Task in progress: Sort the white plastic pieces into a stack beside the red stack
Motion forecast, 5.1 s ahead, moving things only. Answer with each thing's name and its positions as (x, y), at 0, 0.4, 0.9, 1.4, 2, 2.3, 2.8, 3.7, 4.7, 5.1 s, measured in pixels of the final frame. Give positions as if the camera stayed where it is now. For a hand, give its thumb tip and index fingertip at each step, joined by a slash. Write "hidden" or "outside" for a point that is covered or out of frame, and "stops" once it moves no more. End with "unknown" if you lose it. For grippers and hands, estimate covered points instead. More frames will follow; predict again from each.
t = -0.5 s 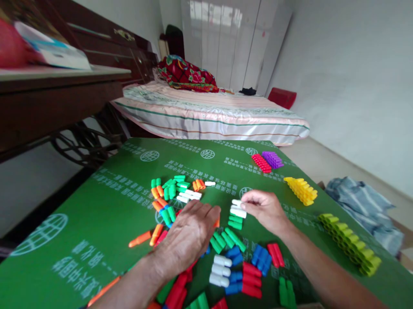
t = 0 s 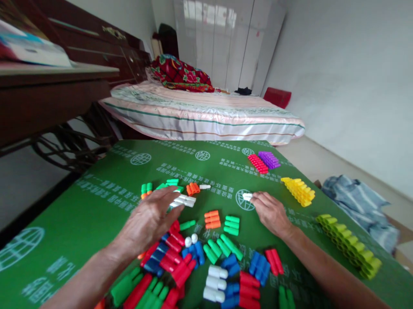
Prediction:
white three-prong plastic piece: (248, 197) (245, 195) (239, 173) (237, 169) (235, 167) (235, 164) stops
white single plastic peg: (205, 186) (205, 186) (205, 186) (205, 186) (205, 186) (205, 186) (205, 186) (205, 186) (239, 168) (240, 168)
left hand: (179, 207)/(179, 196) (129, 189)/(116, 189) stops
right hand: (255, 203)/(248, 201) (244, 200)/(245, 197) (238, 177)/(238, 175) (236, 171)/(238, 171) (237, 172)/(236, 170) (234, 165)/(237, 165) (234, 162)/(239, 163) (212, 176)/(214, 174) (237, 169)/(244, 169) (238, 168)/(244, 168)

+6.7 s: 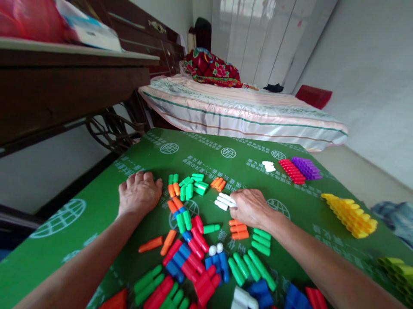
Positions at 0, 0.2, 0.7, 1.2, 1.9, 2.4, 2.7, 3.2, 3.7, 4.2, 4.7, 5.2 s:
white two-prong plastic piece: (230, 201) (235, 204) (271, 186) (274, 175) stops
white three-prong plastic piece: (223, 202) (219, 210) stops
white two-prong plastic piece: (216, 249) (216, 249) (216, 249) (216, 249) (216, 249) (216, 249) (216, 249) (255, 198) (279, 182) stops
right hand: (235, 206)/(235, 206) (238, 208)/(234, 207) (263, 188)/(271, 192) (269, 176)/(275, 178) (268, 173)/(275, 174) (268, 174)/(275, 172) (242, 209)/(239, 200) (256, 199)/(252, 200) (274, 181)/(280, 183) (272, 179)/(280, 182) (273, 181)/(278, 183) (244, 235)/(242, 234)

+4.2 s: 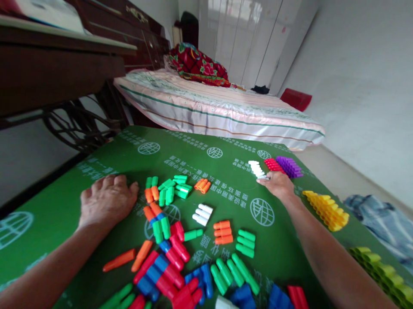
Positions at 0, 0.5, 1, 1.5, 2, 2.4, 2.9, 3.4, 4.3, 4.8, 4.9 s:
white three-prong plastic piece: (203, 215) (203, 215) (203, 215) (202, 217) (258, 169) (257, 167) stops
right hand: (258, 180)/(265, 183) (259, 182)/(263, 183) (228, 241)/(226, 240) (216, 217)/(205, 223) (256, 174)/(259, 169) (255, 171)/(261, 167) (254, 169)/(261, 169) (257, 168)/(261, 168) (262, 163)/(264, 167) (252, 199)/(251, 198) (249, 220)/(245, 216)

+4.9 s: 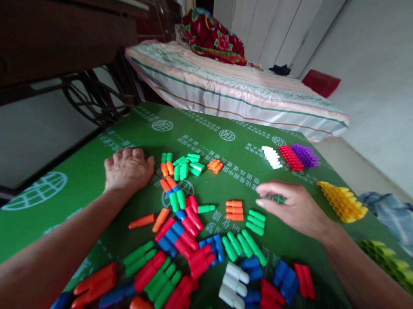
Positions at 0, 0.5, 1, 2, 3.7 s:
white three-prong plastic piece: (234, 286) (227, 285) (276, 200) hidden (278, 161)
right hand: (260, 200)/(255, 196) (224, 303)/(230, 286) (285, 205)/(273, 201) unknown

